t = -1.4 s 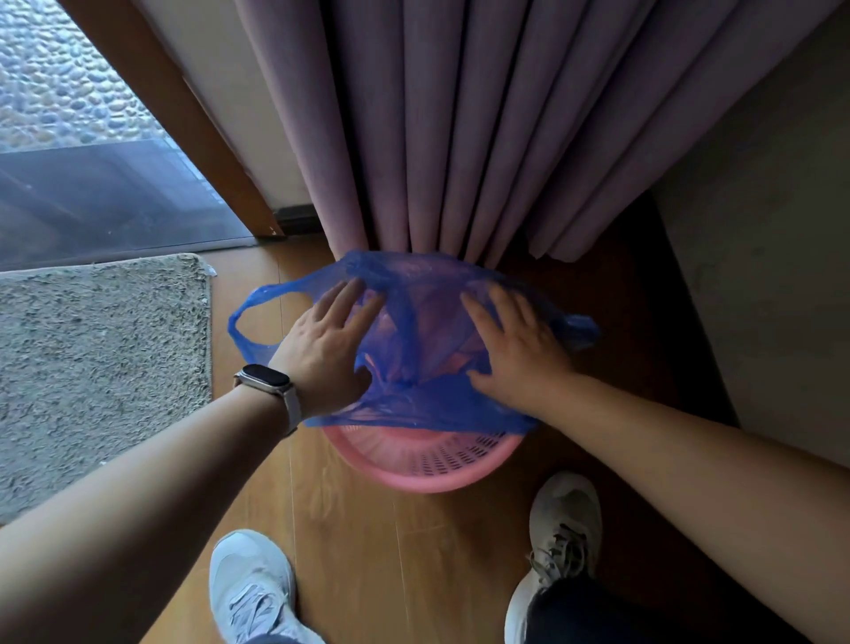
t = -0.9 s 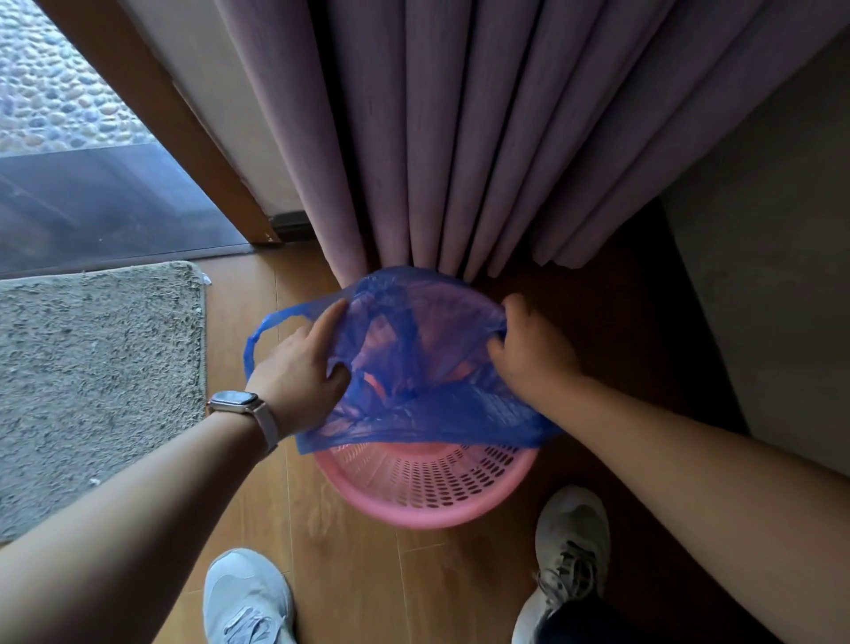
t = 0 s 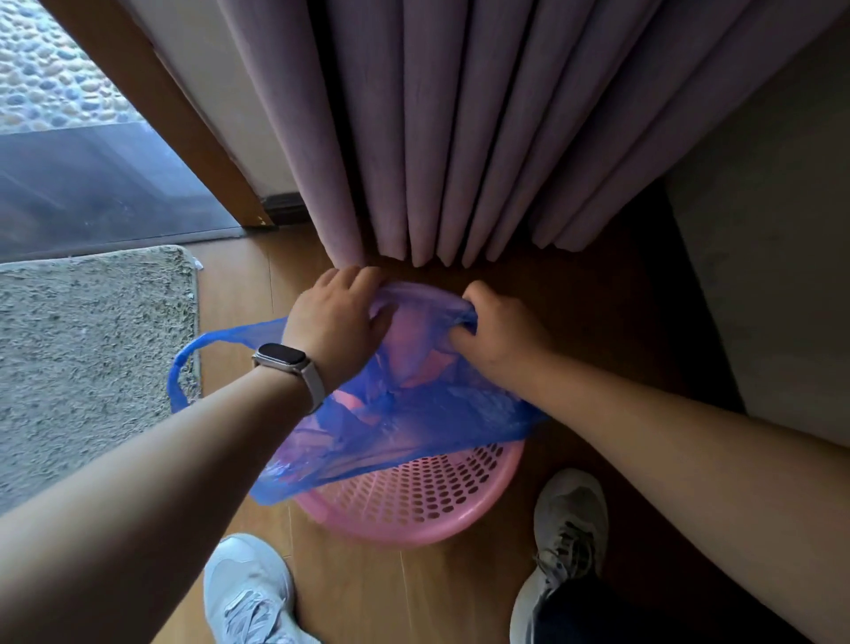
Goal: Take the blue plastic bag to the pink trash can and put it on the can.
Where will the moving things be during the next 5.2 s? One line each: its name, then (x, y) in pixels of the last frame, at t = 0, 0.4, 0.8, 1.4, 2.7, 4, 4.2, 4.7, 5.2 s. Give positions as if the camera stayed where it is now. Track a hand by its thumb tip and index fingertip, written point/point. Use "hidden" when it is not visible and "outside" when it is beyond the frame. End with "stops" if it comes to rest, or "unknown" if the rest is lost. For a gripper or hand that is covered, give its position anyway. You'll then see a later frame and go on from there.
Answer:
blue plastic bag: (398, 388) (378, 381) (366, 359) (355, 355) (359, 370) (365, 351) stops
pink perforated trash can: (409, 418) (393, 408) (381, 386) (362, 369) (362, 369) (365, 352) stops
left hand: (393, 306)/(379, 284) (309, 334)/(294, 337) (286, 320)/(279, 318) (317, 453)/(304, 424) (294, 498)/(277, 466) (309, 439)/(309, 425) (316, 456)/(307, 394) (279, 370)/(256, 309) (275, 365)/(261, 345)
right hand: (452, 322)/(466, 315) (439, 308)/(459, 306) (428, 294)/(445, 293) (444, 388)/(466, 377) (486, 436)/(478, 424) (451, 412)/(460, 415) (469, 431)/(448, 398) (457, 338)/(470, 282) (462, 329)/(463, 312)

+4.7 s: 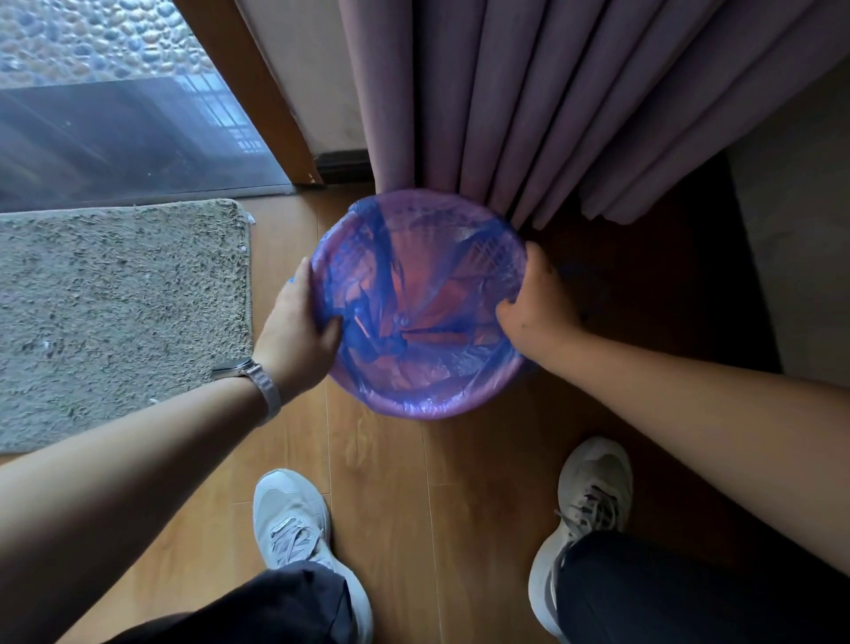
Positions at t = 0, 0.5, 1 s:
blue plastic bag: (420, 305) (420, 305) (467, 287)
pink perforated trash can: (420, 305) (420, 305) (468, 286)
left hand: (336, 318)/(317, 259) (332, 314)/(319, 294) (382, 292)/(361, 248)
right hand: (505, 299)/(522, 245) (510, 291)/(513, 275) (559, 286)/(571, 276)

